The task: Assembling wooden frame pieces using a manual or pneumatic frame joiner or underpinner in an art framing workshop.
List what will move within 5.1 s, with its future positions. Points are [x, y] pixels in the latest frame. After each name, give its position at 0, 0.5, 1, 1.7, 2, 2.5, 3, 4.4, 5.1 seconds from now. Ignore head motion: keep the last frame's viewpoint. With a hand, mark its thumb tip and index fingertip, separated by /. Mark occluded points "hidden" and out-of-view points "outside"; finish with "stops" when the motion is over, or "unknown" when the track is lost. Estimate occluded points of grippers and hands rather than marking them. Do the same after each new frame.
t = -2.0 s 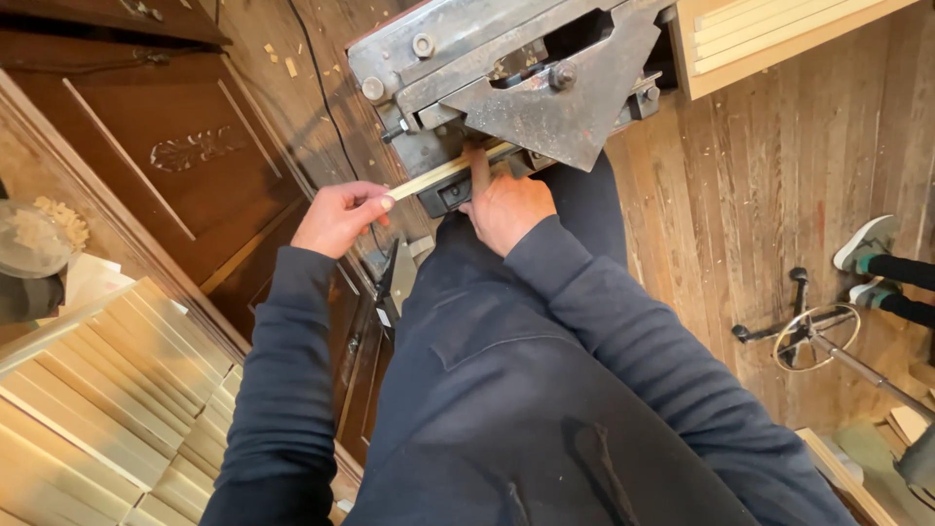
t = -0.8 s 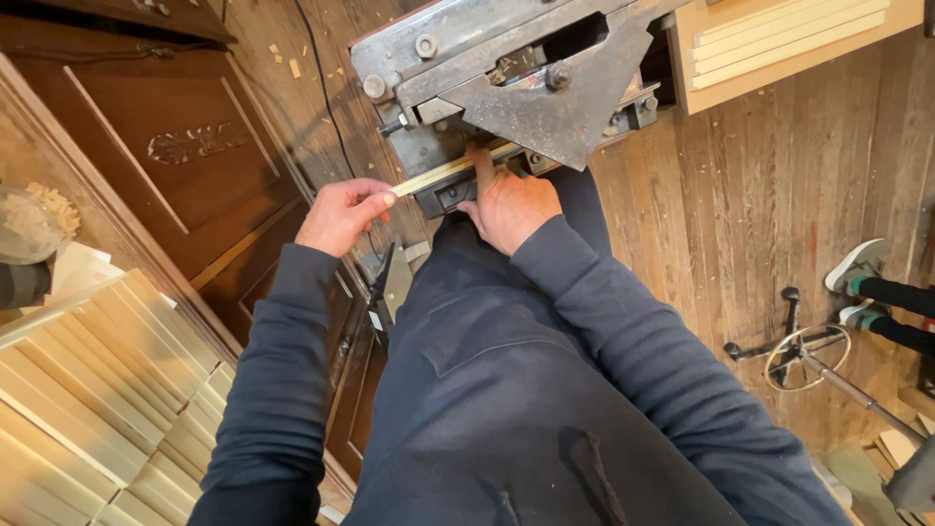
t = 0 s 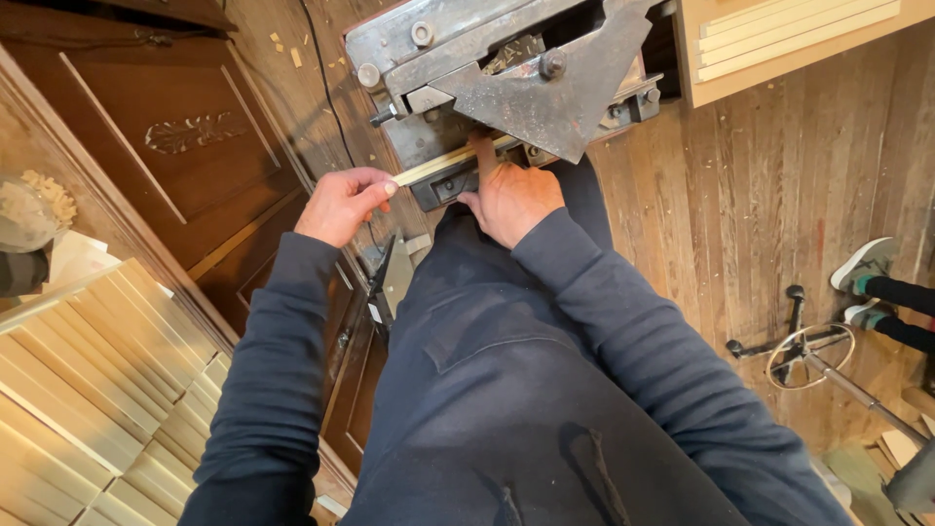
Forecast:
flat pale wooden frame moulding piece: [450, 161] [453, 164] [408, 175] [355, 238] [361, 268] [362, 281] [362, 264] [329, 213] [513, 245]
left hand: [389, 189]/[393, 193] [395, 183]/[394, 192] [351, 205]/[348, 218] [349, 286]/[404, 282] [357, 316]/[412, 306] [365, 326]/[417, 311] [362, 309]/[412, 294] [322, 265]/[381, 259] [469, 292]/[511, 304]
right hand: [465, 200]/[483, 136] [463, 202]/[486, 139] [463, 197]/[475, 138] [461, 179]/[468, 149] [464, 176]/[467, 148] [461, 181]/[471, 147] [461, 176]/[476, 140] [421, 274]/[427, 258] [523, 335]/[532, 328]

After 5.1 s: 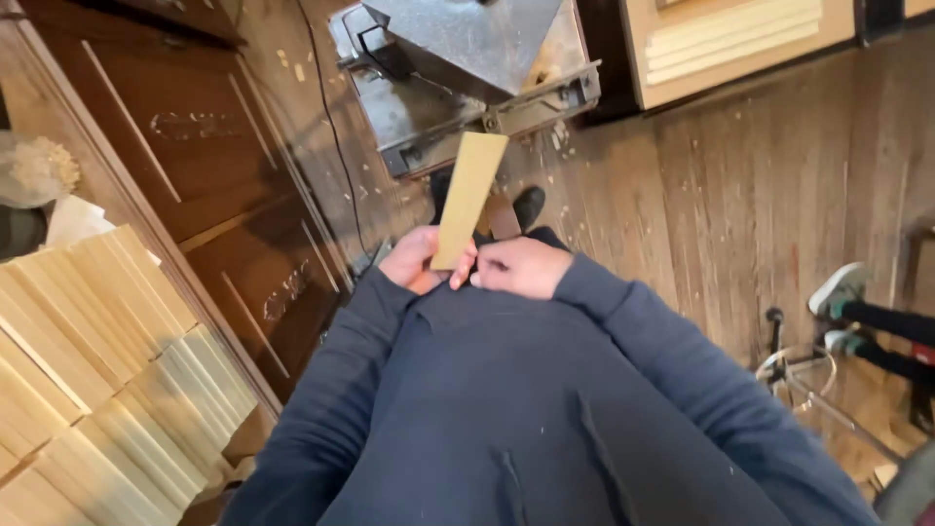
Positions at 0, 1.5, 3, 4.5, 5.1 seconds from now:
flat pale wooden frame moulding piece: [467, 200] [604, 196] [517, 154] [546, 160] [555, 167]
left hand: [426, 240]/[467, 257] [571, 242]/[552, 207] [504, 200]/[498, 188] [530, 204]/[525, 177] [539, 208]/[535, 184]
right hand: [478, 287]/[487, 284] [612, 210]/[595, 169] outside outside outside

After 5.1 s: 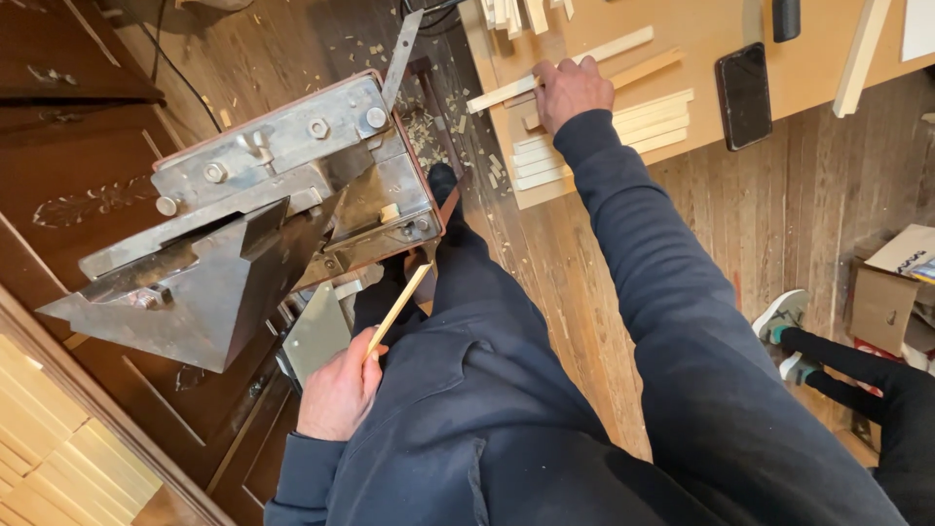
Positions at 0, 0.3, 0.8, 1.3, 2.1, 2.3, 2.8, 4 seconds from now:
flat pale wooden frame moulding piece: [396, 310] [394, 310] [396, 312] [393, 310] [399, 300] [409, 294] [447, 289] [741, 324]
orange-brown wooden strip: [617, 82] [600, 87] [585, 78] [570, 60] [574, 49] stops
long thin pale wooden strip: [561, 70] [564, 67] [564, 67] [560, 77] [565, 92] stops
small bunch of short wooden offcuts: hidden hidden hidden hidden [598, 111] [550, 129] [587, 178] hidden
left hand: [375, 357]/[374, 330] [373, 356]/[371, 330] [373, 357]/[372, 331] [372, 356]/[369, 331] [377, 348]/[375, 323] [387, 344]/[385, 319] [422, 333]/[425, 312] [725, 351]/[729, 345]
right hand: [539, 87]/[542, 74] [600, 84]/[603, 62] [600, 74]/[599, 71] [596, 55]/[590, 58] [641, 37]/[591, 74] [619, 68]/[539, 77] [584, 161]/[580, 178] [913, 295]/[907, 299]

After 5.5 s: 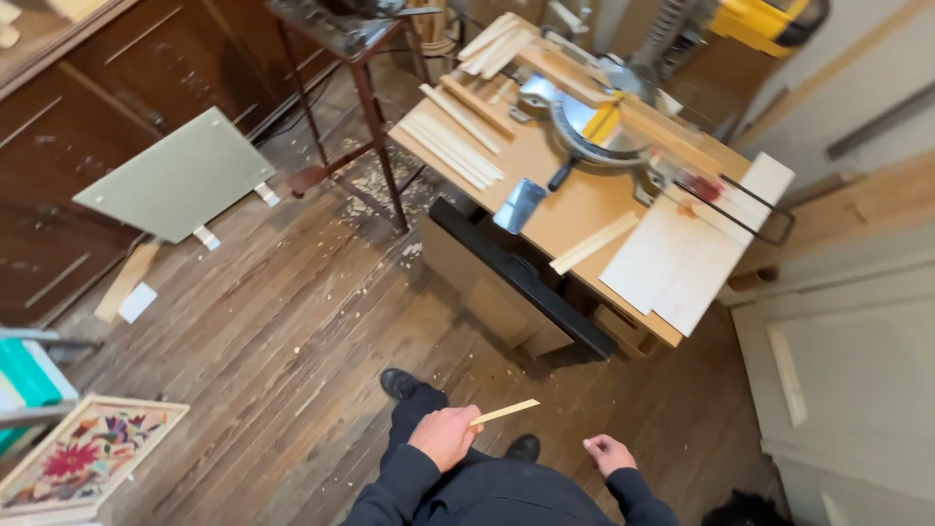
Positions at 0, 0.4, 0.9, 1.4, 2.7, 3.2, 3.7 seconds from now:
flat pale wooden frame moulding piece: [500, 413] [323, 412] [240, 464] outside outside hidden hidden
left hand: [478, 426]/[470, 424] [337, 421]/[334, 424] [257, 471]/[260, 478] [185, 511]/[195, 506] outside unknown
right hand: [584, 440]/[588, 445] [523, 402]/[534, 405] [390, 306]/[401, 303] [158, 303]/[172, 301] outside outside outside

